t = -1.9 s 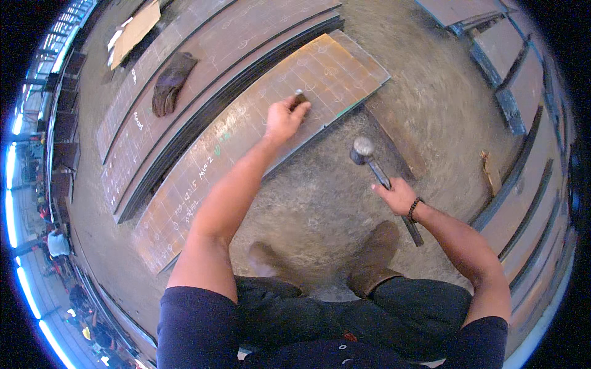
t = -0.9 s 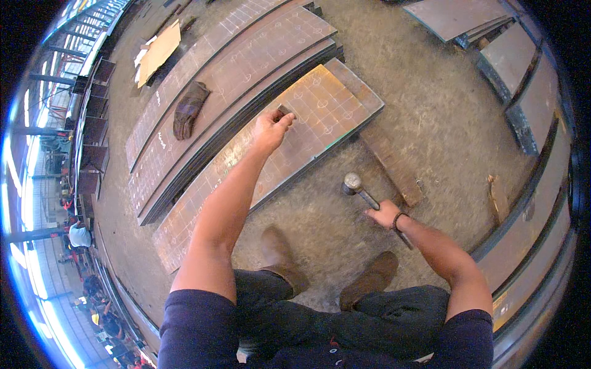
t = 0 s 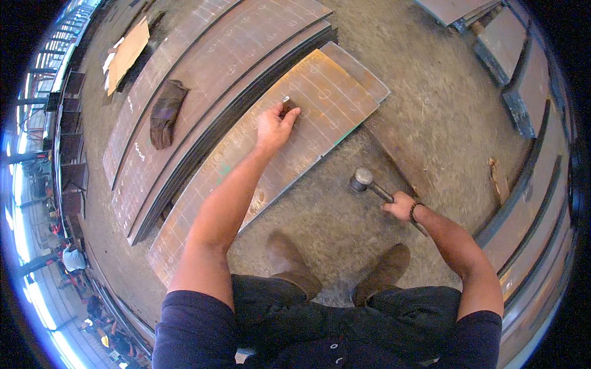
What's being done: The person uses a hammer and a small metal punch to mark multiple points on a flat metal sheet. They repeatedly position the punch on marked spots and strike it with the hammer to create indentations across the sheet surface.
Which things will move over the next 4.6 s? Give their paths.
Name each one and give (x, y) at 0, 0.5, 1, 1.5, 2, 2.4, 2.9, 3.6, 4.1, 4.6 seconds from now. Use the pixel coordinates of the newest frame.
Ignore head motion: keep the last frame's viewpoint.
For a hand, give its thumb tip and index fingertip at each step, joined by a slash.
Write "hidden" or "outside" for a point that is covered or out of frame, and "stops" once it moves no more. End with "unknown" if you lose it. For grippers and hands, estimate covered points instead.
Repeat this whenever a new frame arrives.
steel hammer: (380, 191) (377, 191) (379, 190) (380, 191) (362, 145) (338, 120) (387, 202) stops
small metal punch: (288, 103) (286, 103) (291, 103) (294, 103) (302, 106) (302, 107) (308, 103) (323, 109) stops
left hand: (299, 111)/(293, 111) (297, 111)/(291, 113) (299, 113)/(293, 111) (301, 112)/(294, 112) (304, 114)/(300, 108) (304, 115)/(301, 108) (317, 112)/(312, 113) (329, 121)/(320, 119) stops
right hand: (383, 209)/(393, 210) (381, 208)/(389, 207) (383, 209)/(392, 208) (382, 207)/(392, 209) (363, 163)/(371, 166) (339, 130)/(355, 147) (381, 217)/(394, 226) stops

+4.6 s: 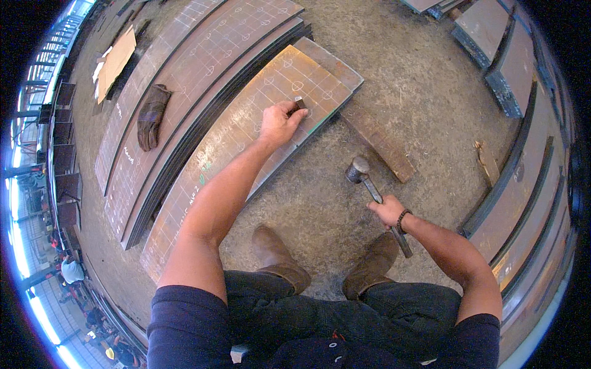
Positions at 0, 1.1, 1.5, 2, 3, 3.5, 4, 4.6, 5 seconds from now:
steel hammer: (371, 187) (371, 167) (371, 197) (370, 196) (370, 196) (369, 197) (380, 125) (383, 147) (382, 153)
small metal punch: (300, 103) (308, 104) (298, 89) (311, 86) (311, 85) (317, 87) (324, 89) (301, 77) (293, 75)
left hand: (305, 112)/(297, 111) (308, 111)/(304, 104) (310, 96)/(305, 97) (321, 94)/(311, 94) (320, 92)/(311, 94) (324, 94)/(313, 93) (327, 97)/(323, 92) (311, 85)/(306, 84) (301, 80)/(298, 84)
right hand: (368, 205)/(379, 213) (365, 180)/(374, 195) (367, 209)/(381, 219) (366, 210)/(378, 221) (367, 209)/(379, 221) (367, 209)/(377, 214) (381, 144)/(385, 145) (384, 153)/(386, 176) (382, 160)/(385, 183)

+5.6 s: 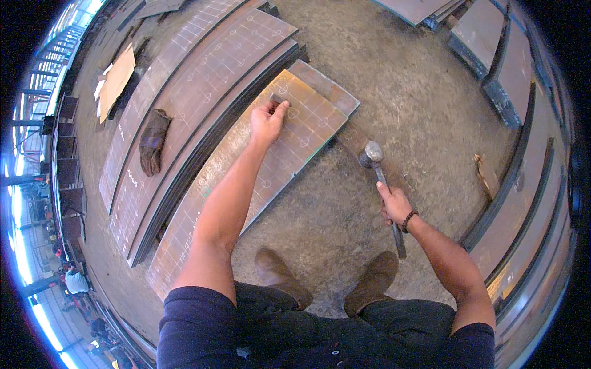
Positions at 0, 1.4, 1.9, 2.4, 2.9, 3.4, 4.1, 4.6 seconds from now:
steel hammer: (380, 174) (379, 175) (381, 173) (317, 120) (383, 170) (383, 172) (389, 170) (392, 170)
small metal punch: (277, 99) (281, 105) (289, 107) (290, 111) (271, 101) (226, 111) (175, 192) (209, 159)
left hand: (287, 103)/(285, 107) (290, 112)/(283, 113) (294, 114)/(287, 112) (296, 118)/(293, 110) (278, 106)/(274, 106) (233, 112)/(234, 120) (178, 182)/(186, 183) (217, 155)/(220, 155)
right hand: (380, 183)/(384, 203) (380, 182)/(385, 205) (378, 182)/(386, 197) (316, 132)/(333, 137) (381, 176)/(384, 195) (384, 178)/(388, 199) (390, 175)/(394, 194) (395, 174)/(400, 190)

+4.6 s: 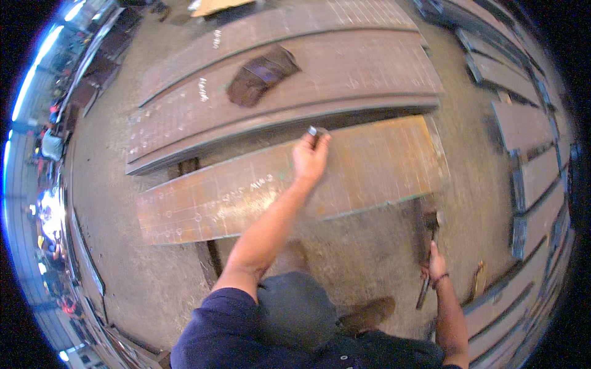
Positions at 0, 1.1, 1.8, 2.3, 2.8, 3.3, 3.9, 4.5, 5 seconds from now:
steel hammer: (432, 238) (436, 237) (433, 239) (433, 240) (433, 240) (433, 240) (433, 239) (415, 223) (372, 158)
small metal punch: (314, 135) (333, 130) (331, 134) (334, 135) (333, 132) (333, 133) (334, 133) (346, 138) (341, 142)
left hand: (326, 137)/(325, 139) (341, 137)/(336, 137) (337, 142)/(331, 143) (342, 142)/(329, 145) (339, 142)/(331, 141) (339, 142)/(331, 141) (340, 142)/(332, 141) (348, 144)/(342, 140) (348, 148)/(345, 139)
right hand: (433, 242)/(428, 256) (433, 243)/(432, 259) (431, 245)/(428, 260) (431, 246)/(427, 263) (431, 245)/(428, 263) (431, 246)/(427, 263) (431, 245)/(428, 262) (412, 230)/(413, 234) (378, 166)/(383, 176)

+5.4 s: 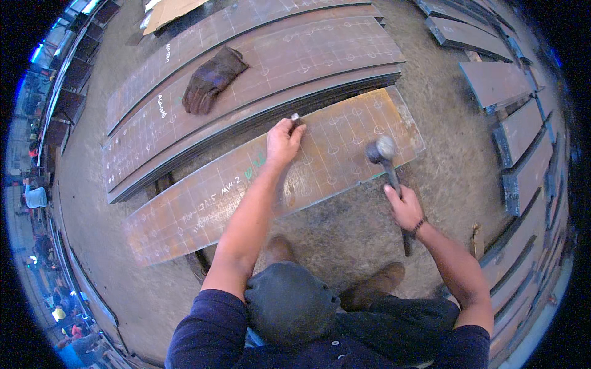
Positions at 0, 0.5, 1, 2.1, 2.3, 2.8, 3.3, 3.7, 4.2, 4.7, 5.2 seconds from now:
steel hammer: (392, 175) (420, 215) (416, 217) (418, 217) (417, 217) (415, 198) (401, 105) (390, 153) (423, 207) stops
small metal punch: (296, 120) (319, 109) (315, 111) (317, 111) (317, 110) (328, 114) (334, 116) (331, 114) (337, 95) (338, 98) (339, 99)
left hand: (302, 127)/(297, 125) (328, 116)/(322, 118) (323, 119)/(315, 118) (323, 119)/(316, 118) (324, 119)/(317, 117) (331, 121)/(325, 117) (334, 122)/(330, 117) (333, 121)/(326, 120) (345, 103)/(339, 107) (347, 108)/(338, 108) (345, 109)/(338, 106)
right hand: (388, 188)/(392, 201) (413, 224)/(414, 238) (411, 225)/(410, 239) (412, 224)/(411, 236) (412, 224)/(411, 237) (412, 207)/(409, 217) (389, 127)/(386, 141) (390, 165)/(391, 184) (413, 213)/(416, 224) stops

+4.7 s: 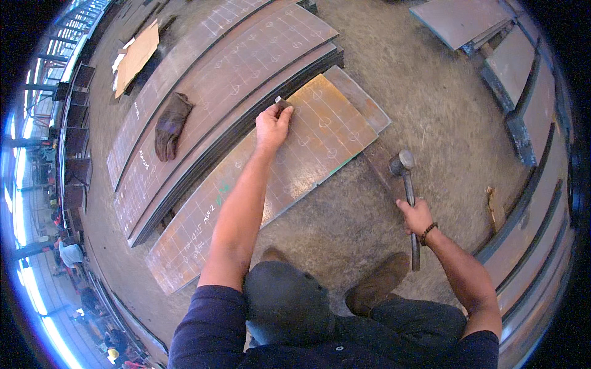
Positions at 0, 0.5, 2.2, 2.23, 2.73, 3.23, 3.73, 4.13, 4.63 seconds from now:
steel hammer: (409, 188) (409, 188) (324, 126) (331, 129) (407, 188) (404, 191) (403, 191) (403, 190) (405, 158)
small metal punch: (281, 102) (283, 102) (293, 108) (297, 109) (290, 88) (304, 85) (304, 86) (306, 86) (314, 88)
left hand: (291, 109)/(286, 111) (291, 110)/(287, 109) (301, 117)/(296, 112) (301, 117)/(297, 112) (299, 92)/(297, 96) (313, 91)/(306, 94) (312, 93)/(306, 92) (313, 92)/(306, 94) (317, 95)/(311, 92)
right hand: (398, 202)/(406, 209) (399, 200)/(406, 211) (325, 136)/(340, 150) (331, 141)/(345, 157) (398, 194)/(403, 214) (397, 198)/(401, 218) (397, 200)/(401, 217) (397, 201)/(403, 219) (400, 168)/(402, 182)

